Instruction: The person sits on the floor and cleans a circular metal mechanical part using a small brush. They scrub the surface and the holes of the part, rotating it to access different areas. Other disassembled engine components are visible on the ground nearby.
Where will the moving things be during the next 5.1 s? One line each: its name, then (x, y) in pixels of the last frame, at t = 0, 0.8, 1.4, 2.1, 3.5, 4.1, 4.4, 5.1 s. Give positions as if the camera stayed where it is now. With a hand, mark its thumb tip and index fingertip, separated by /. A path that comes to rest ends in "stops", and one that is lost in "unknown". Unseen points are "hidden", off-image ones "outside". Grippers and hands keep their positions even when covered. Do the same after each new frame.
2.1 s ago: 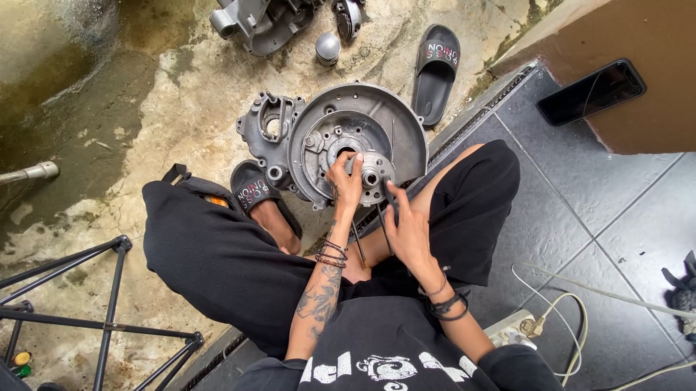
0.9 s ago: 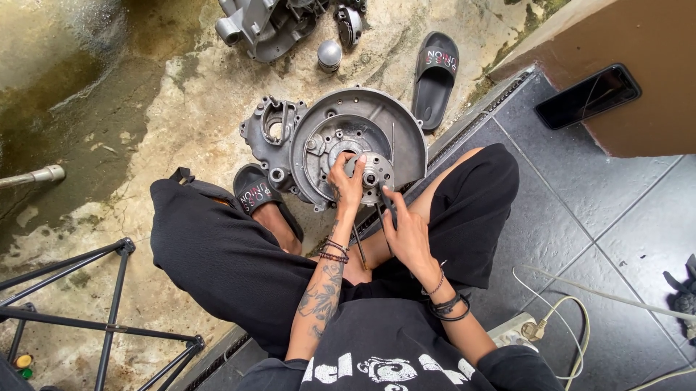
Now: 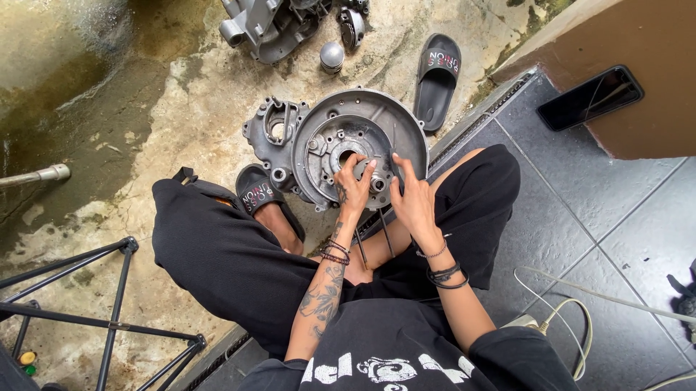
small dark gray brush: (399, 180) (393, 187) (401, 190) (396, 201) (408, 190) (404, 201) (423, 190) (413, 197)
right hand: (395, 178)/(391, 157) (392, 188)/(386, 165) (398, 192)/(394, 170) (393, 202)/(387, 181) (378, 200)/(391, 193) (374, 213)/(385, 204) (397, 198)/(410, 191) (388, 201)/(403, 197)

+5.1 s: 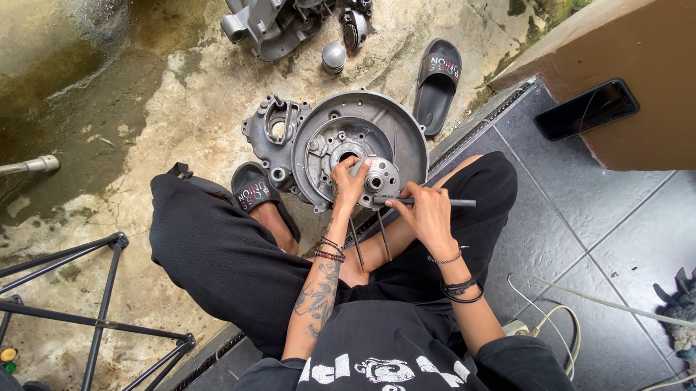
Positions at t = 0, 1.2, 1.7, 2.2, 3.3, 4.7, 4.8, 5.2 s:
perforated metal disc with shaft: (375, 182) (373, 180) (378, 178) (370, 182) (382, 182) (378, 194) (373, 190) (384, 195)
small dark gray brush: (413, 201) (409, 184) (424, 185) (403, 201) (417, 185) (417, 208) (412, 208) (419, 202)
left hand: (369, 160)/(367, 165) (342, 149)/(365, 162) (336, 146)/(373, 153) (340, 157)/(378, 136) (360, 150)/(403, 141) (355, 176)/(405, 145) (354, 171)/(404, 146) (372, 188)/(424, 157)
right hand: (388, 203)/(403, 200) (401, 179)/(407, 180) (399, 181)/(400, 177) (384, 199)/(391, 193) (418, 188)/(417, 181) (411, 212)/(414, 203) (410, 212)/(411, 203) (412, 204)/(409, 210)

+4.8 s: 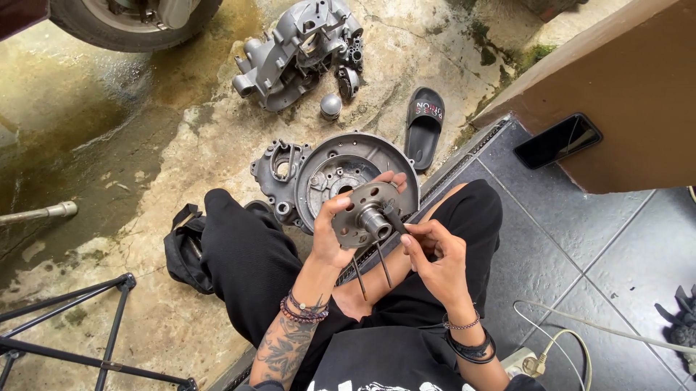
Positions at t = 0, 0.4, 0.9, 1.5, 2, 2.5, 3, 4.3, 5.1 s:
small dark gray brush: (406, 232) (412, 226) (415, 220) (411, 218) (411, 220) (408, 220) (408, 224) (420, 217) (414, 216)
left hand: (351, 199)/(394, 176) (368, 212)/(411, 185) (367, 203)/(409, 177) (360, 196)/(396, 175) (368, 201)/(402, 181) (369, 202)/(399, 180) (373, 204)/(405, 185) (373, 203)/(405, 183) (371, 202)/(399, 185)
right hand: (404, 236)/(404, 228) (405, 228)/(403, 234) (411, 220)/(409, 228) (407, 217)/(407, 228) (408, 220)/(407, 231) (407, 219)/(406, 230) (405, 225)/(404, 234) (418, 215)/(414, 224) (410, 218)/(409, 223)

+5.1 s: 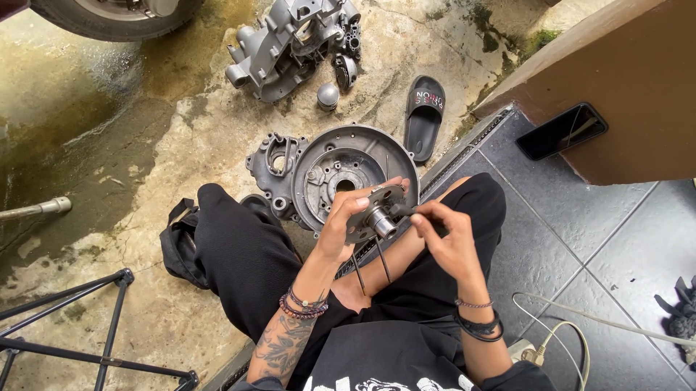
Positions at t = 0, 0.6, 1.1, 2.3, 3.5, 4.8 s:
small dark gray brush: (415, 213) (420, 198) (429, 187) (419, 198) (425, 193) (427, 192)
left hand: (371, 201)/(400, 182) (366, 190)/(400, 182) stops
right hand: (411, 215)/(409, 220) (399, 206)/(407, 202) (417, 193)/(426, 187) (403, 206)/(411, 203) (410, 200)/(417, 192) (406, 201)/(420, 193)

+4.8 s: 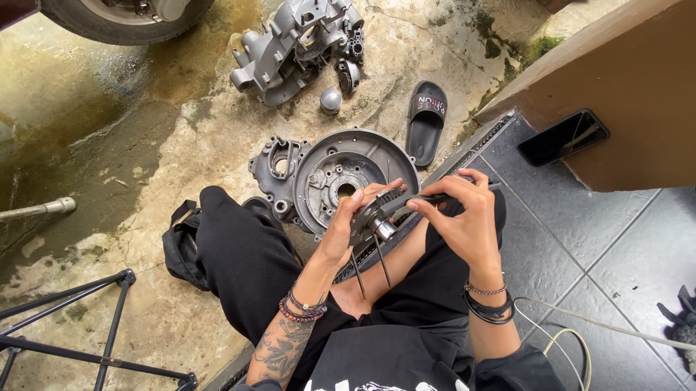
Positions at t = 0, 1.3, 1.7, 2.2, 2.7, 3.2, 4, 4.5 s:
perforated metal disc with shaft: (376, 218) (376, 216) (377, 221) (362, 199) (359, 174) (322, 164) (335, 162) (335, 162)
small dark gray brush: (426, 197) (423, 202) (414, 213) (396, 225) (376, 218) (346, 212) (349, 199) (345, 210)
left hand: (364, 191)/(402, 192) (362, 188)/(401, 185) (361, 192)/(401, 194) (350, 174)/(381, 157) (335, 126)/(393, 133) (314, 128)/(344, 130) (319, 129)/(350, 128) (316, 129)/(352, 128)
right hand: (406, 205)/(420, 198) (412, 202)/(422, 198) (400, 216)/(409, 215) (391, 232)/(393, 221) (378, 227)/(382, 202) (343, 220)/(340, 199) (346, 205)/(340, 188) (342, 215)/(332, 200)

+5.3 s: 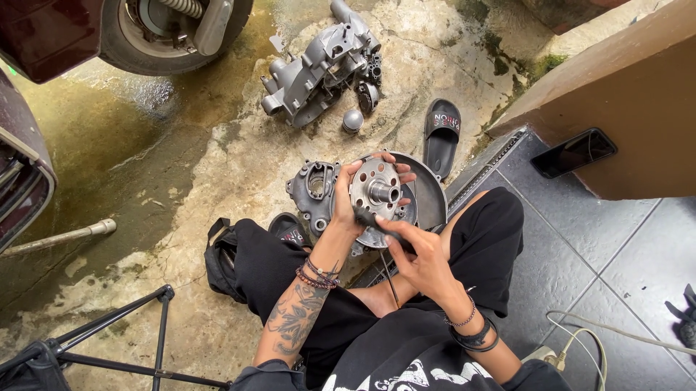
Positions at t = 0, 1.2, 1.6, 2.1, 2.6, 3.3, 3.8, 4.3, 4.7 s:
small dark gray brush: (391, 234) (390, 235) (403, 230) (414, 219) (409, 223) (423, 215) (438, 208) (414, 214) (412, 209)
left hand: (359, 161)/(391, 160) (357, 163)/(389, 161) (358, 160)/(393, 158) (365, 163)/(401, 163) (366, 164)/(400, 164) (362, 162)/(398, 161) (357, 162)/(396, 155) (356, 169)/(394, 142) (357, 179)/(395, 147)
right hand: (387, 239)/(378, 229) (386, 241)/(377, 232) (401, 237)/(392, 226) (408, 224)/(402, 224) (400, 229)/(394, 226) (414, 221)/(407, 219) (431, 214)/(423, 203) (413, 216)/(413, 187) (412, 213)/(409, 187)

